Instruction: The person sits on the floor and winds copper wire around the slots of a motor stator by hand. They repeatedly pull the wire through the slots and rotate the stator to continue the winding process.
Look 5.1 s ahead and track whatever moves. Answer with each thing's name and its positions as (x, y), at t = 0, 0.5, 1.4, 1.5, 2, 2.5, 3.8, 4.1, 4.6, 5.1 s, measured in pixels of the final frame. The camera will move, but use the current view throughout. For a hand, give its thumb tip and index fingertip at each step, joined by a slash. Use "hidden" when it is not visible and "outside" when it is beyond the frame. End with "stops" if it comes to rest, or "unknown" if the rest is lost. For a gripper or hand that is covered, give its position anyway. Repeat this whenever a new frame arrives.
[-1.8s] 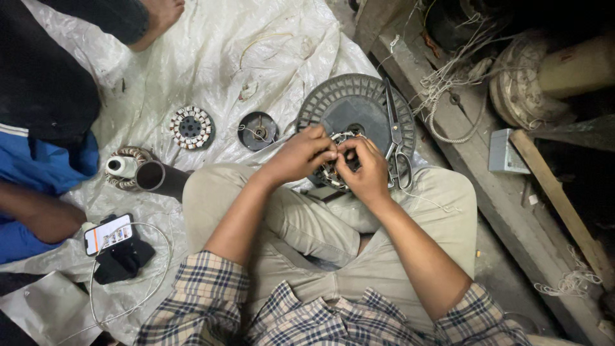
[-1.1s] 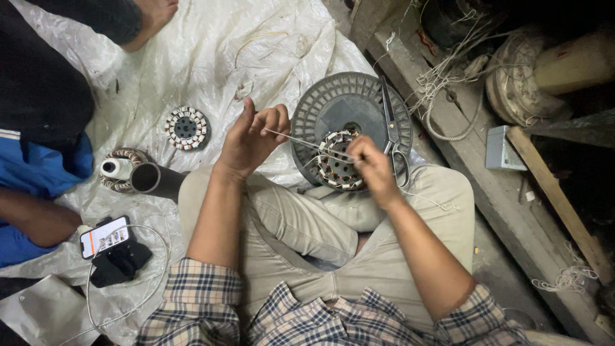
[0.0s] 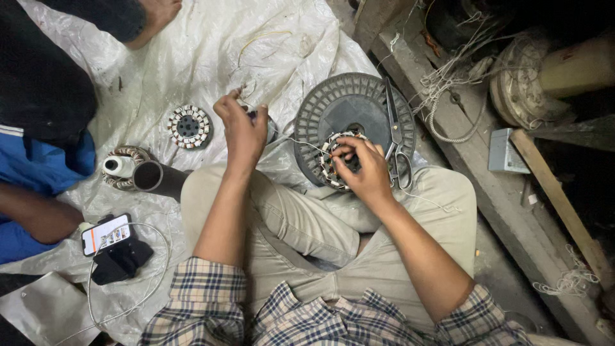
white binding string: (285, 138) (287, 139) (317, 148) (273, 144) (324, 151) (327, 146) (317, 144) (292, 133) (329, 136) (336, 138)
left hand: (262, 107)/(235, 90) (250, 105)/(239, 101) (326, 166)/(323, 139) (332, 176)/(329, 136) (336, 176)/(330, 128) (336, 176)/(330, 120) (308, 109)/(313, 118) (226, 100)/(209, 101) (328, 145)/(327, 137) (328, 156)/(327, 150)
right hand: (337, 159)/(340, 141) (338, 158)/(336, 143) (337, 161)/(331, 152) (341, 163)/(330, 153) (344, 156)/(335, 149) (358, 159)/(334, 153) (477, 187)/(600, 119) (347, 153)/(352, 131) (334, 144)/(340, 129) (349, 141)/(356, 132)

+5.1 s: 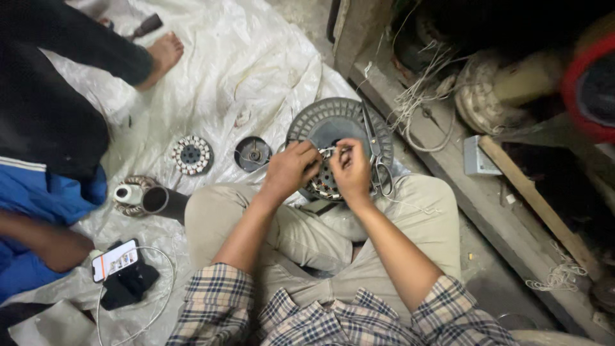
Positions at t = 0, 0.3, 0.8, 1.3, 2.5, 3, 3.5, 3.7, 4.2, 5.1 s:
white binding string: (323, 151) (328, 155) (328, 158) (326, 160) (300, 162) (324, 162) (321, 164) (324, 164) (325, 165) (319, 165)
left hand: (317, 168)/(315, 162) (317, 157)/(313, 153) (327, 165)/(319, 163) (327, 172)/(317, 167) (122, 129)/(126, 109) (317, 175)/(316, 175) (315, 171)/(311, 165) (319, 179)/(321, 172) (319, 178)/(318, 166) (313, 165)/(312, 156)
right hand: (335, 153)/(341, 144) (338, 156)/(340, 149) (338, 160)/(340, 155) (335, 160)/(337, 158) (336, 162)/(337, 159) (335, 164)/(336, 161) (335, 165)/(336, 161) (335, 165)/(336, 162) (335, 165)/(336, 162) (321, 183)/(328, 163)

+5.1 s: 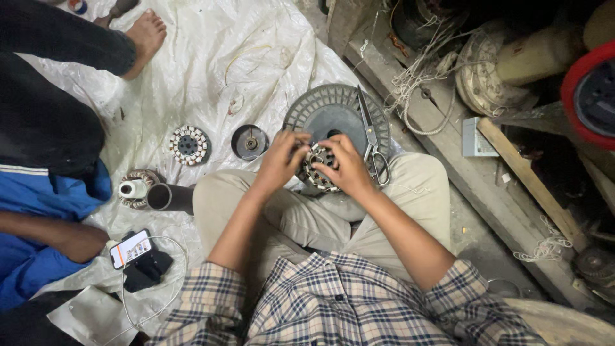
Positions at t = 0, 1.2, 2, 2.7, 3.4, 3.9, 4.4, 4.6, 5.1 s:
white binding string: (311, 147) (315, 149) (300, 147) (281, 141) (284, 144) (314, 144) (314, 149) (315, 149) (331, 170)
left hand: (305, 148)/(304, 138) (312, 157)/(311, 151) (289, 143)/(292, 134) (118, 107)/(102, 97) (218, 142)/(204, 127) (312, 165)/(310, 149) (308, 149)/(298, 152) (306, 158)/(296, 151) (326, 182)/(318, 167)
right hand: (314, 165)/(321, 144) (323, 165)/(324, 149) (320, 174)/(320, 150) (329, 175)/(331, 170) (323, 144)/(326, 140) (323, 156)/(324, 153) (319, 173)/(319, 155) (315, 167)/(319, 160) (339, 166)/(344, 178)

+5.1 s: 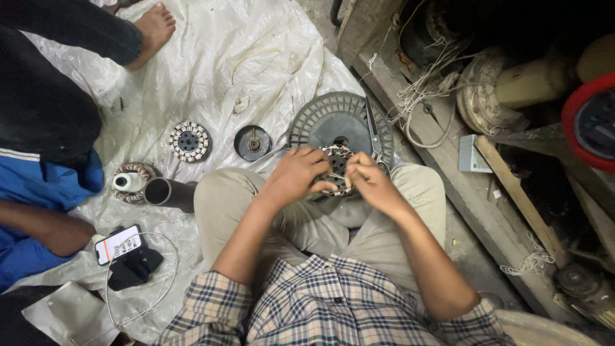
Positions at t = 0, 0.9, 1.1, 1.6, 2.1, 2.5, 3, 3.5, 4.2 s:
white binding string: (337, 176) (292, 146) (289, 156) (283, 145) (281, 144) (281, 146) (281, 147) (335, 167) (293, 112)
left hand: (332, 188)/(325, 172) (102, 70)/(121, 73) (189, 132)/(185, 135) (320, 168)/(318, 154) (317, 166)/(311, 143) (315, 165)/(314, 144) (315, 164)/(314, 144) (316, 166)/(318, 148) (172, 82)/(187, 85)
right hand: (346, 173)/(349, 184) (421, 157)/(416, 160) (346, 169)/(346, 164) (326, 163)/(329, 158) (332, 157)/(332, 150) (326, 160)/(330, 158) (321, 165)/(326, 156) (351, 188)/(368, 192) (501, 160)/(485, 141)

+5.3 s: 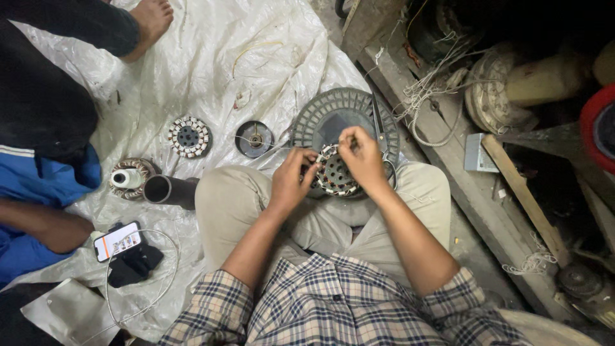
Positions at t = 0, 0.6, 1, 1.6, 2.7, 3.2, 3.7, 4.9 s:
white binding string: (327, 151) (330, 149) (330, 151) (334, 150) (298, 147) (284, 146) (327, 151) (325, 153)
left hand: (319, 167)/(314, 156) (324, 168)/(329, 151) (329, 157)/(322, 151) (330, 155)/(317, 149) (147, 87)/(150, 91) (311, 165)/(310, 150) (318, 166)/(322, 161) (326, 151)/(316, 165)
right hand: (338, 142)/(338, 139) (333, 162)/(334, 165) (343, 175)/(345, 169) (329, 183)/(331, 178) (430, 172)/(427, 160) (327, 164)/(329, 159) (335, 162)/(336, 160) (327, 174)/(329, 162)

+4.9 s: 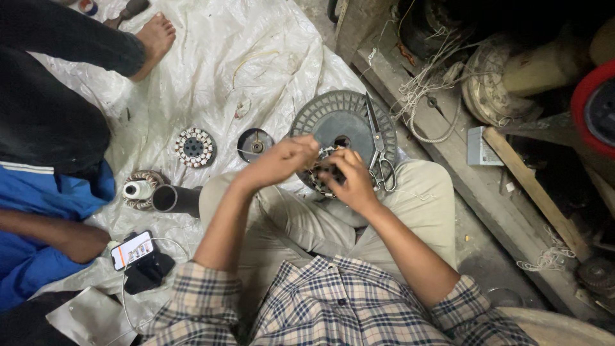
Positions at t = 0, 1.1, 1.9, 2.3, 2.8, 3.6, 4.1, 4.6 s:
white binding string: (319, 155) (298, 157) (281, 151) (282, 152) (281, 152) (280, 152) (334, 177) (408, 237)
left hand: (318, 152)/(310, 167) (290, 164)/(284, 153) (316, 171)/(308, 155) (316, 173)/(308, 156) (317, 172)/(308, 156) (316, 171)/(308, 153) (315, 169)/(306, 151) (355, 203)/(356, 196)
right hand: (323, 175)/(325, 163) (328, 164)/(325, 156) (331, 166)/(326, 155) (330, 162)/(324, 156) (329, 164)/(326, 157) (331, 169)/(330, 161) (353, 221)/(371, 207) (593, 327)/(576, 313)

